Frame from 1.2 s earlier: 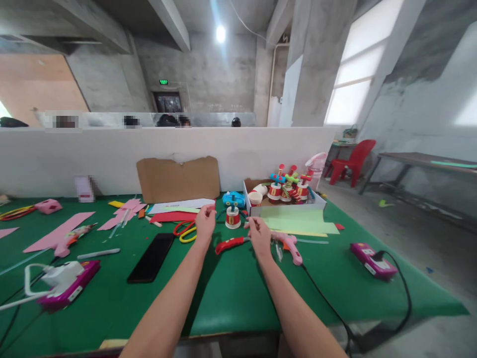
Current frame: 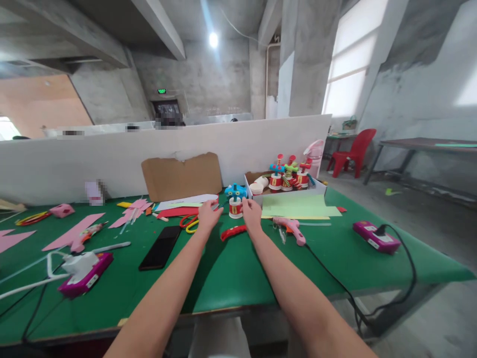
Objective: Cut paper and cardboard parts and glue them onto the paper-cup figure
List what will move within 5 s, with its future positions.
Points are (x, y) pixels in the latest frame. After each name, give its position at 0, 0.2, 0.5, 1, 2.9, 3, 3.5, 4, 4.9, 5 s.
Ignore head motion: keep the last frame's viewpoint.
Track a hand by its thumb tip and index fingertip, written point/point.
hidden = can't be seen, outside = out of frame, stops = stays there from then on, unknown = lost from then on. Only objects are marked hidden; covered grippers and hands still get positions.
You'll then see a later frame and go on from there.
left hand: (223, 210)/(220, 204) (230, 207)/(224, 196) (236, 208)/(232, 199) (238, 208)/(230, 202) unknown
right hand: (243, 201)/(239, 211) (247, 205)/(244, 213) (248, 204)/(244, 212) (247, 204)/(244, 208) (268, 195)/(266, 196) (276, 193)/(273, 194) (263, 196)/(257, 198) (258, 199)/(252, 201) (256, 200)/(251, 202) (252, 201)/(249, 202)

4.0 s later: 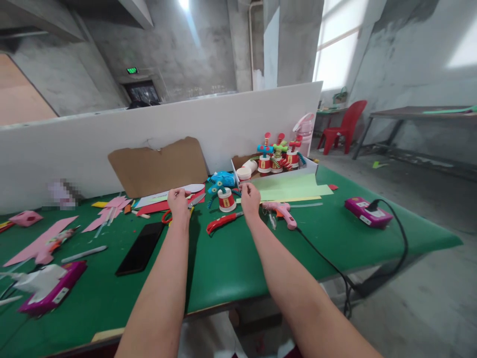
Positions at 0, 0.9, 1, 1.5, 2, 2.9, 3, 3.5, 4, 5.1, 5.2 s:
left hand: (183, 190)/(182, 190) (127, 191)/(123, 195) (141, 187)/(136, 190) (174, 181)/(171, 186) (192, 208)/(189, 213) (202, 216)/(203, 219) (205, 206)/(207, 208) (214, 205)/(217, 202) (213, 196)/(209, 183) (231, 203)/(222, 194) unknown
right hand: (245, 184)/(239, 186) (244, 185)/(238, 188) (239, 186)/(236, 187) (214, 199)/(215, 180) (217, 199)/(213, 188) (229, 189)/(225, 187) (220, 194)/(218, 196) (209, 204)/(209, 208) (230, 194)/(230, 196) (233, 197)/(236, 182) (230, 198)/(236, 180)

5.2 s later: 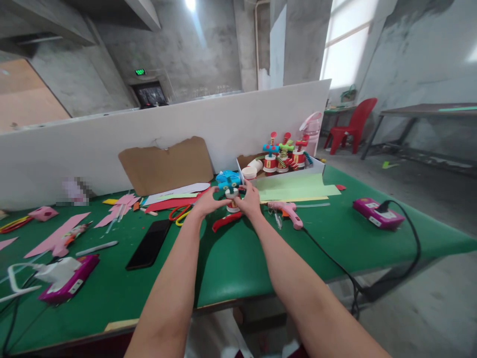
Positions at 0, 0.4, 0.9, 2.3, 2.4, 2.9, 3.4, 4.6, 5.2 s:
right hand: (236, 197)/(242, 180) (228, 198)/(239, 178) (229, 199)/(238, 181) (237, 189)/(246, 176) (244, 185)/(249, 175) (258, 181)/(255, 189) (244, 179)/(246, 193) (208, 221)/(208, 224) (206, 218)/(207, 223)

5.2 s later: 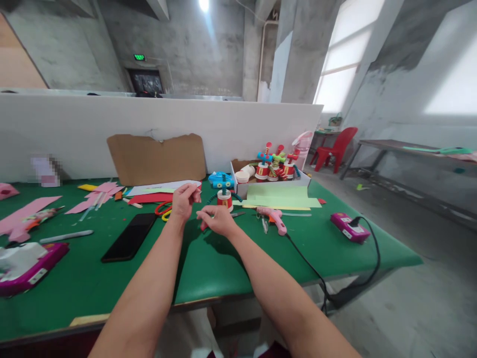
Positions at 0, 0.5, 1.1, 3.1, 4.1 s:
long pale yellow paper strip: (277, 208) (277, 208) (277, 208) (277, 208) (242, 204)
left hand: (198, 185)/(198, 192) (185, 184)/(186, 190) (191, 185)/(192, 191) (199, 187)/(200, 195) (200, 186)/(201, 194)
right hand: (197, 215)/(196, 220) (196, 231)/(186, 229) (292, 213)/(290, 216) unknown

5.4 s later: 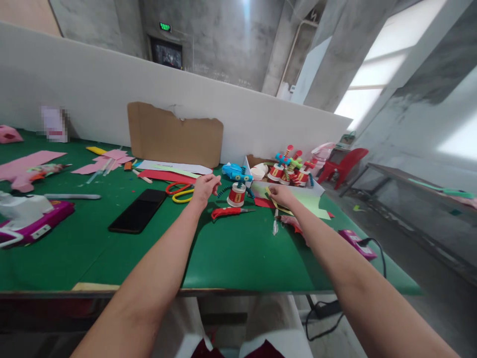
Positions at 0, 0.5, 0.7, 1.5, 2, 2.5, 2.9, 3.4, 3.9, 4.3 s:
red paper piece with a notched end: (263, 203) (263, 203) (263, 203) (261, 202) (266, 192) (273, 179) (245, 215) (224, 220) (224, 226) (225, 226)
large light green paper sheet: hidden (298, 197) (296, 197) (303, 205) (297, 205) stops
long pale yellow paper strip: hidden (284, 210) (287, 207) (312, 226) stops
left hand: (222, 176)/(220, 184) (222, 177)/(220, 185) (222, 177)/(220, 185) (224, 177)/(222, 185) (225, 177)/(223, 185) (225, 177)/(222, 185) (223, 176)/(221, 184) (219, 180)/(219, 195) (231, 207)/(220, 210) (231, 207)/(220, 209)

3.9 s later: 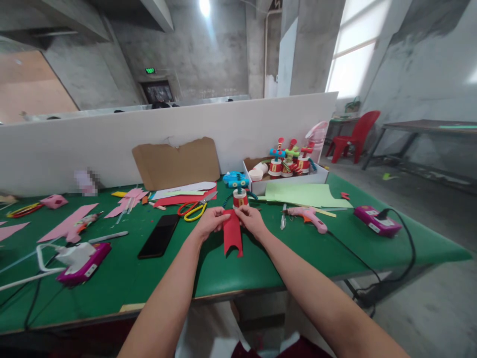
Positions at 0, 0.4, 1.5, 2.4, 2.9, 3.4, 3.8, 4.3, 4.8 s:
red paper piece with a notched end: (233, 232) (233, 232) (230, 225) (233, 229) (231, 211) (237, 237) (236, 228) (234, 222) (235, 221)
left hand: (233, 214)/(225, 218) (233, 213)/(225, 217) (227, 207)/(220, 213) (238, 216)/(233, 219) (225, 205)/(221, 209) (235, 219)/(230, 220) (232, 213)/(228, 213) (230, 210)/(225, 212) (228, 206)/(223, 210)
right hand: (234, 211)/(237, 216) (238, 206)/(239, 212) (234, 205)/(237, 219) (234, 210)/(238, 213) (240, 205)/(245, 213) (228, 223)/(235, 228) (228, 218)/(230, 220) (229, 216)/(233, 222) (355, 190)/(356, 194)

